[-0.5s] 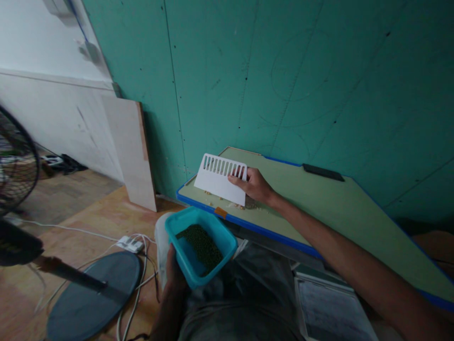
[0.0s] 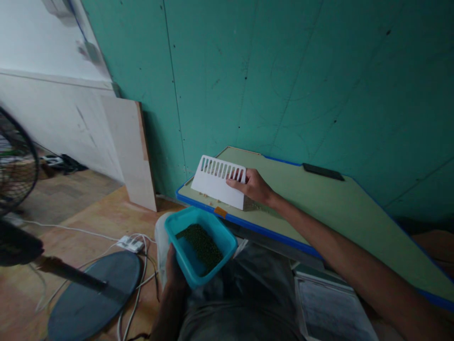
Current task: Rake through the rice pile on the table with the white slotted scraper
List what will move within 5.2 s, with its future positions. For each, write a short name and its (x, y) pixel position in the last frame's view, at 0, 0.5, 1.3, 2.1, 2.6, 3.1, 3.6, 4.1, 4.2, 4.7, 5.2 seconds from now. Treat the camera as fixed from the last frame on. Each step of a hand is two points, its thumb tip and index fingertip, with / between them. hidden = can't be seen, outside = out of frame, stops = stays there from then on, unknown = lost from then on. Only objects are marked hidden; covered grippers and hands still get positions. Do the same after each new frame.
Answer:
white slotted scraper: (219, 181) (218, 183) (215, 185) (213, 186) (212, 187) (209, 188) (209, 189) (212, 186) (213, 184) (222, 177) (226, 175)
right hand: (227, 182)/(229, 185) (226, 183)/(226, 185) (224, 186)/(225, 188) (221, 189)/(224, 192) (220, 190)/(229, 196) (218, 193)/(229, 199) (218, 193)/(228, 200) (219, 189)/(231, 196) (221, 187)/(231, 195) (227, 178)/(236, 187) (230, 176)/(240, 185)

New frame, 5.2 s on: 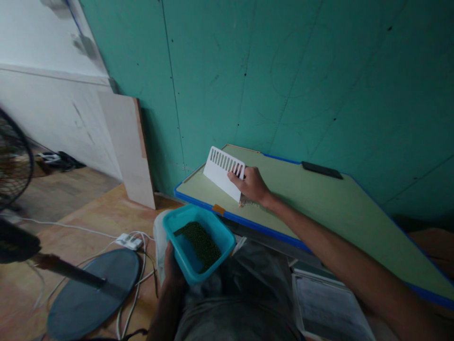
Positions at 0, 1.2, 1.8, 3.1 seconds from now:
white slotted scraper: (224, 172) (209, 171) (215, 171) (251, 141)
right hand: (229, 173)/(238, 183) (214, 171)/(219, 184) (218, 170)/(223, 183) (255, 148)/(257, 157)

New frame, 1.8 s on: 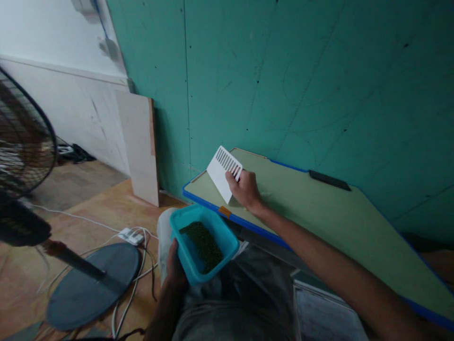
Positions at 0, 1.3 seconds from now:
white slotted scraper: (223, 172) (260, 146)
right hand: (227, 171)/(231, 185) (263, 153)/(265, 162)

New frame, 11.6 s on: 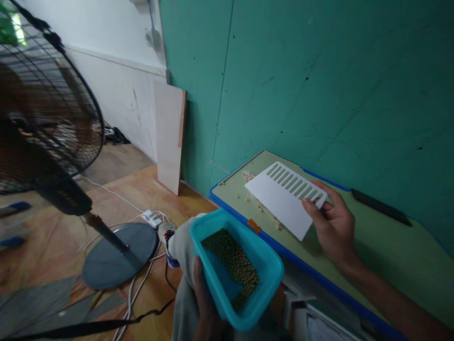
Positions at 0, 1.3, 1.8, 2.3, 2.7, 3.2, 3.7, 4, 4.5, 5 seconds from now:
white slotted scraper: (285, 196) (258, 180) (273, 188) (270, 194) (267, 196) (268, 198) (270, 200) (271, 206) (281, 197) (286, 197)
teal plastic tub of green beans: (236, 266) (218, 240) (222, 247) stops
left hand: (202, 253)/(210, 243) (186, 238)/(203, 228) (192, 242)/(196, 233) (189, 240)/(195, 231) (190, 239)/(191, 230) (190, 237)/(193, 227) (189, 239)/(195, 230) (189, 238)/(194, 228) (189, 237)/(192, 228) (188, 239)/(188, 229)
right hand: (300, 198)/(311, 181) (272, 177)/(277, 161) (289, 190)/(299, 177) (285, 194)/(294, 180) (285, 195)/(291, 181) (288, 195)/(292, 181) (289, 197)/(294, 183) (290, 198)/(293, 185) (301, 190)/(306, 181) (306, 189)/(310, 178)

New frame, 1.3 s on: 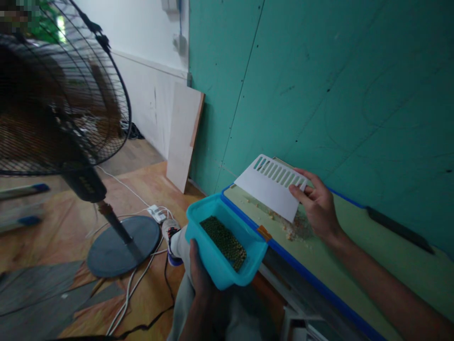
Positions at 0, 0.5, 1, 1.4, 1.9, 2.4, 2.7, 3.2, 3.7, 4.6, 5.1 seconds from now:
white slotted scraper: (272, 186) (287, 196) (283, 202) (280, 204) (281, 205) (283, 208) (283, 214) (294, 205) (300, 207) (301, 207) (313, 205)
teal plastic tub of green beans: (226, 242) (229, 250) (227, 251) (226, 251) (227, 251) (226, 251) (227, 251) (226, 251) (226, 250) (226, 251) (239, 264)
left hand: (195, 236)/(210, 228) (200, 241)/(203, 232) (197, 238)/(203, 230) (199, 237)/(199, 229) (200, 236)/(201, 226) (198, 237)/(203, 229) (199, 236)/(203, 227) (198, 235)/(201, 226) (197, 237)/(196, 227) (197, 236)/(200, 226) (209, 246)/(216, 238)
right hand: (288, 184)/(293, 169) (305, 200)/(315, 187) (301, 203)/(309, 191) (301, 204)/(306, 191) (303, 205)/(307, 191) (305, 206)/(310, 193) (306, 208)/(308, 195) (317, 201)/(321, 192) (323, 201)/(327, 190) (326, 200)/(330, 189) (335, 210)/(346, 199)

